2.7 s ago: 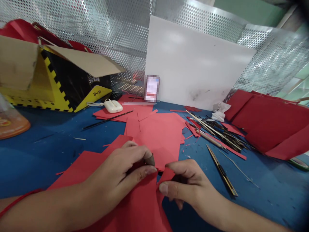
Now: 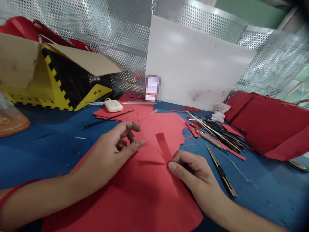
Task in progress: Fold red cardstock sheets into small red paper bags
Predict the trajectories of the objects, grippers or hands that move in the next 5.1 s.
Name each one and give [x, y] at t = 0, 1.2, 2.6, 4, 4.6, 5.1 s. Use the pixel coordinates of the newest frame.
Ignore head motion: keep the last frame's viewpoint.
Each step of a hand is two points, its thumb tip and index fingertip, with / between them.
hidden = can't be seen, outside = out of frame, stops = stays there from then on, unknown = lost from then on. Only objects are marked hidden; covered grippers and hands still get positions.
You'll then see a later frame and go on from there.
stack of red cardstock sheets: [128, 197] [131, 194] [126, 190] [111, 192] [112, 189] [114, 188]
narrow red cardstock strip: [168, 159] [176, 153] [173, 158] [168, 179] [173, 182] [181, 147]
left hand: [143, 138]/[138, 131] [144, 144]/[138, 144] [136, 137]/[131, 139] [143, 146]/[134, 150] [141, 142]/[132, 147] [141, 139]/[133, 145]
right hand: [170, 162]/[179, 179] [172, 156]/[179, 172] [172, 167]/[187, 185] [168, 176]/[168, 165] [169, 173]/[169, 170] [181, 147]/[182, 124]

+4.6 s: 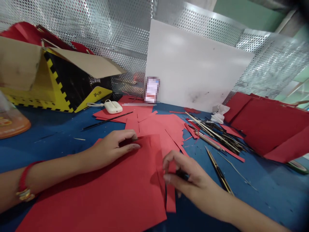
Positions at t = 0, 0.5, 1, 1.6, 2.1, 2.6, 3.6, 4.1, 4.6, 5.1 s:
stack of red cardstock sheets: [110, 190] [112, 189] [125, 156] [122, 139] [115, 143] [134, 155] [150, 103] [158, 141] [162, 142] [164, 141]
narrow red cardstock strip: [170, 184] [180, 148] [186, 140] [203, 134] hidden hidden hidden hidden hidden hidden
red cardstock sheet: [164, 130] [164, 130] [164, 130] [165, 140] [207, 169] [140, 153] hidden hidden hidden hidden
left hand: [140, 143]/[130, 148] [139, 141]/[131, 146] [122, 115]/[119, 115] [112, 112]/[108, 111] [108, 104]/[102, 95] [129, 94]/[123, 84] [129, 96]/[139, 96] [139, 132]/[141, 115] [144, 125]/[150, 118] [148, 137]/[154, 128]
right hand: [167, 175]/[167, 171] [180, 149]/[180, 126] [187, 143]/[188, 134] [181, 162]/[176, 165] [260, 139]/[240, 137] [179, 118]/[178, 111] [169, 137]/[169, 120] [188, 135]/[186, 122] stops

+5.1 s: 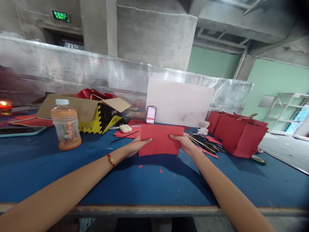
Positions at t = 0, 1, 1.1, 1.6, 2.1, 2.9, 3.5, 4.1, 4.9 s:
stack of red cardstock sheets: [160, 140] [159, 137] [160, 138] [160, 138] [162, 133] [156, 127] [164, 137] stops
left hand: [153, 137]/[155, 135] [153, 134]/[151, 135] [153, 134]/[151, 136] [153, 133]/[154, 138] [151, 127]/[149, 128] [156, 128]/[154, 128] [162, 137]/[161, 134] [159, 139]/[159, 133] [162, 143]/[163, 135]
right hand: [171, 134]/[171, 130] [168, 135]/[168, 133] [168, 136]/[166, 136] [169, 138]/[166, 141] [173, 133]/[169, 132] [166, 139]/[163, 143] [169, 142]/[168, 138] [167, 142]/[166, 138] [167, 142]/[165, 137]

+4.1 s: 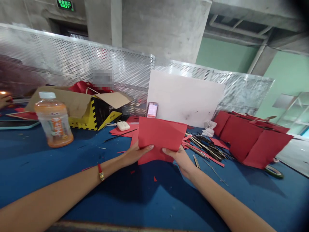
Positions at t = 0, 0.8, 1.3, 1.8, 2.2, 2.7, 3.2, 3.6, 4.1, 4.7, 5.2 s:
left hand: [154, 144]/[155, 135] [156, 150]/[159, 139] stops

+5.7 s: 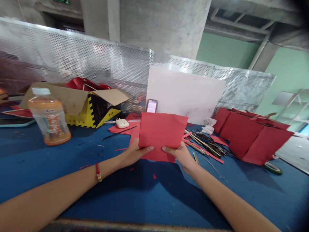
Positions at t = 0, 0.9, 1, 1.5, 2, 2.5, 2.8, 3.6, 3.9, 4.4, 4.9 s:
stack of red cardstock sheets: [161, 137] [161, 137] [161, 137] [162, 137] [161, 138] [151, 126] [153, 125] [159, 126] [157, 132] [154, 139] [156, 141]
left hand: [155, 146]/[157, 139] [155, 145]/[157, 137] [155, 145]/[157, 138] [155, 146]/[157, 135] [154, 147]/[155, 134] [151, 137]/[150, 133] [150, 137]/[150, 134] [146, 134]/[143, 132] [143, 130]/[141, 126] [147, 137]/[145, 131] [148, 138]/[148, 134]
right hand: [162, 148]/[163, 140] [164, 145]/[164, 137] [164, 145]/[165, 137] [162, 148]/[163, 139] [161, 150]/[163, 139] [161, 148]/[160, 147] [164, 144]/[165, 146] [179, 133]/[177, 130] [175, 135]/[174, 133] [173, 137]/[171, 136] [172, 141]/[172, 135]

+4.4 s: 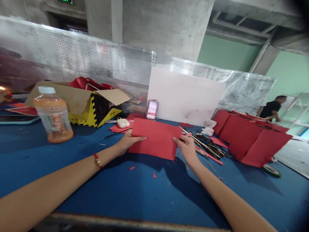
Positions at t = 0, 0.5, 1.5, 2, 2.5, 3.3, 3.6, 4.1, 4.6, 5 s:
stack of red cardstock sheets: [154, 139] [157, 140] [159, 141] [159, 141] [159, 140] [157, 135] [156, 133] [155, 130] [154, 131] [150, 133]
left hand: [148, 137]/[146, 131] [149, 138]/[148, 133] [151, 138]/[151, 135] [151, 138]/[152, 136] [151, 139]/[153, 136] [147, 133]/[145, 131] [146, 132]/[144, 132] [145, 131]/[143, 130] [146, 132]/[145, 130] [151, 135]/[151, 131]
right hand: [173, 137]/[171, 137] [172, 141]/[173, 136] [166, 144]/[168, 136] [167, 144]/[168, 137] [166, 143]/[168, 136] [172, 141]/[178, 129] [172, 141]/[180, 126] [172, 143]/[174, 130] [167, 146]/[166, 133] [157, 154]/[155, 141]

